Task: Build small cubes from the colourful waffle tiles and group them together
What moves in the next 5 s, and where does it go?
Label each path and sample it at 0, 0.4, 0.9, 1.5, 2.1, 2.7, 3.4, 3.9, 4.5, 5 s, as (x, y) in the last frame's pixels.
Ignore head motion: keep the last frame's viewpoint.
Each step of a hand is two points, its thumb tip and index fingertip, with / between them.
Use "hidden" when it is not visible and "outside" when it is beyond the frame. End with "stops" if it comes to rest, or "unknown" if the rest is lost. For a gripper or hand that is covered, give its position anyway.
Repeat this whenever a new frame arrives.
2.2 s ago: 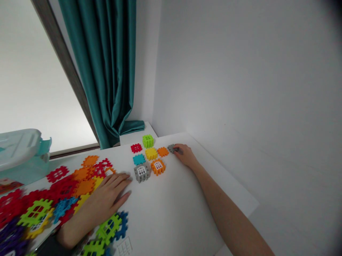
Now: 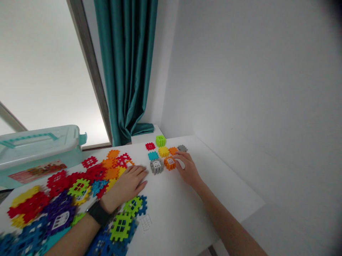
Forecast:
blue window waffle tile: (143, 205) (143, 205) (143, 205) (143, 205) (143, 195) (144, 194) (143, 195) (126, 189) (128, 189) (132, 191)
lime green window waffle tile: (134, 206) (134, 206) (134, 206) (134, 206) (134, 193) (133, 192) (129, 195) (130, 197) stops
left hand: (146, 182)/(150, 176) (141, 180)/(143, 177) (134, 204)/(135, 196) (129, 213)/(130, 205) (128, 201)/(128, 200) (127, 200)/(127, 200) (127, 202)/(132, 189) (116, 194)/(120, 187) (124, 194)/(122, 196) (127, 200)/(127, 182)
right hand: (176, 161)/(172, 158) (159, 168)/(154, 165) (150, 192)/(142, 192) (145, 209)/(138, 208) (152, 199)/(144, 198) (151, 200)/(147, 194) (147, 203)/(146, 192) (130, 197)/(128, 186) (138, 188)/(134, 181) (139, 186)/(135, 180)

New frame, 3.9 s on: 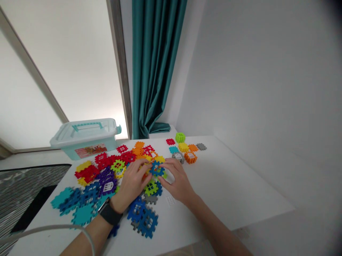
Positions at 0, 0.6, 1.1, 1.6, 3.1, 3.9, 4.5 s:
blue window waffle tile: (157, 169) (159, 170) (160, 173) (157, 169) (159, 177) (159, 177) (158, 175)
left hand: (149, 172)/(151, 168) (155, 173)/(153, 175) (155, 180)/(156, 165) (152, 175)/(152, 162) (153, 172)/(154, 176) (153, 171)/(153, 177) (152, 170)/(151, 175)
right hand: (161, 176)/(159, 167) (166, 171)/(163, 165) (167, 170)/(162, 165) (165, 175)/(162, 164) (164, 172)/(160, 171) (165, 172)/(163, 173) (163, 175)/(161, 169)

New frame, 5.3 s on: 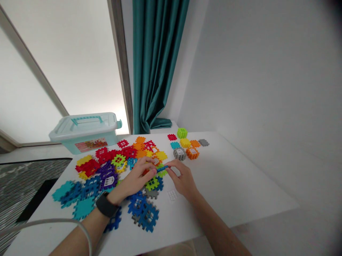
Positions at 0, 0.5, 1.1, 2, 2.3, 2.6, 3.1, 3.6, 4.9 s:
blue window waffle tile: (162, 169) (160, 167) (160, 166) (165, 166) (173, 165) (185, 155) (198, 141) (193, 136) (190, 136)
left hand: (156, 170)/(158, 173) (155, 174)/(154, 163) (157, 173)/(155, 161) (156, 172)/(158, 162) (159, 170)/(162, 165) (164, 164)/(166, 160) (168, 157)/(170, 153) stops
right hand: (167, 169)/(165, 168) (162, 174)/(162, 166) (162, 174)/(160, 166) (168, 173)/(166, 166) (176, 172)/(174, 164) (188, 161)/(187, 155) (200, 145)/(200, 143) (195, 139)/(195, 137) (198, 138)/(191, 136)

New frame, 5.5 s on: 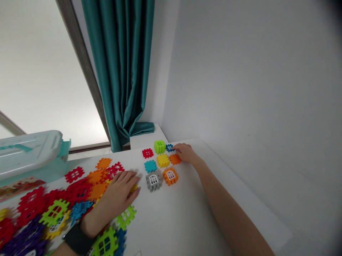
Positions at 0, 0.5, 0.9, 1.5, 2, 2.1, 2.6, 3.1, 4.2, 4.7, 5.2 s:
solid yellow waffle tile: (129, 187) (129, 187) (129, 187) (129, 187) (129, 187) (127, 187) (128, 185) (128, 177) (134, 173) (129, 169) (130, 169)
left hand: (138, 189)/(140, 181) (138, 190)/(141, 181) (138, 189)/(140, 181) (121, 194)/(124, 179) (127, 196)/(124, 182) (127, 196)/(124, 183) (124, 194)/(124, 179) (120, 188)/(121, 175) (129, 183)/(127, 169) (126, 178)/(122, 165) (125, 179)/(123, 164)
right hand: (177, 151)/(171, 150) (177, 151)/(171, 150) (176, 149)/(171, 148) (147, 170)/(143, 167) (133, 192)/(133, 194) (133, 193)/(133, 195) (136, 190)/(134, 189) (136, 181)/(130, 181) (138, 166)/(135, 165) (137, 175)/(132, 173) (138, 174)/(134, 175)

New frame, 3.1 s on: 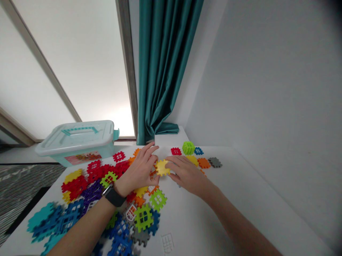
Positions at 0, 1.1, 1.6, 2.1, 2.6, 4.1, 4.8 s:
solid yellow waffle tile: (163, 168) (169, 166) (166, 161) stops
left hand: (156, 175)/(159, 164) (164, 173)/(164, 160) (162, 168)/(160, 156) (162, 168)/(161, 155) (163, 169)/(163, 156) (158, 163)/(161, 158) (161, 166)/(162, 161)
right hand: (170, 173)/(166, 171) (173, 159)/(171, 159) (173, 167)/(169, 165) (173, 167)/(170, 167) (172, 170)/(170, 165) (174, 169)/(167, 159) (171, 169)/(169, 163)

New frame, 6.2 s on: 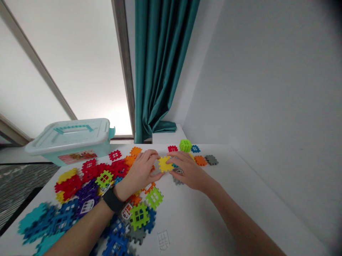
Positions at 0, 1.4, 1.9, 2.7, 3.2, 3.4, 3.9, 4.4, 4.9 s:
solid yellow waffle tile: (166, 164) (188, 156) stops
left hand: (162, 173)/(161, 161) (160, 174)/(162, 169) (159, 174)/(162, 170) (159, 174)/(161, 171) (144, 169)/(146, 164) (134, 173)/(138, 168) (120, 186)/(125, 182) (123, 194)/(130, 188) (129, 200)/(136, 196)
right hand: (171, 171)/(166, 165) (194, 162)/(191, 156) (194, 163)/(189, 155) (193, 161)/(188, 155) (169, 168)/(164, 165) (158, 174)/(153, 172) (148, 180)/(143, 179) (147, 188)/(146, 175) (149, 186)/(147, 170)

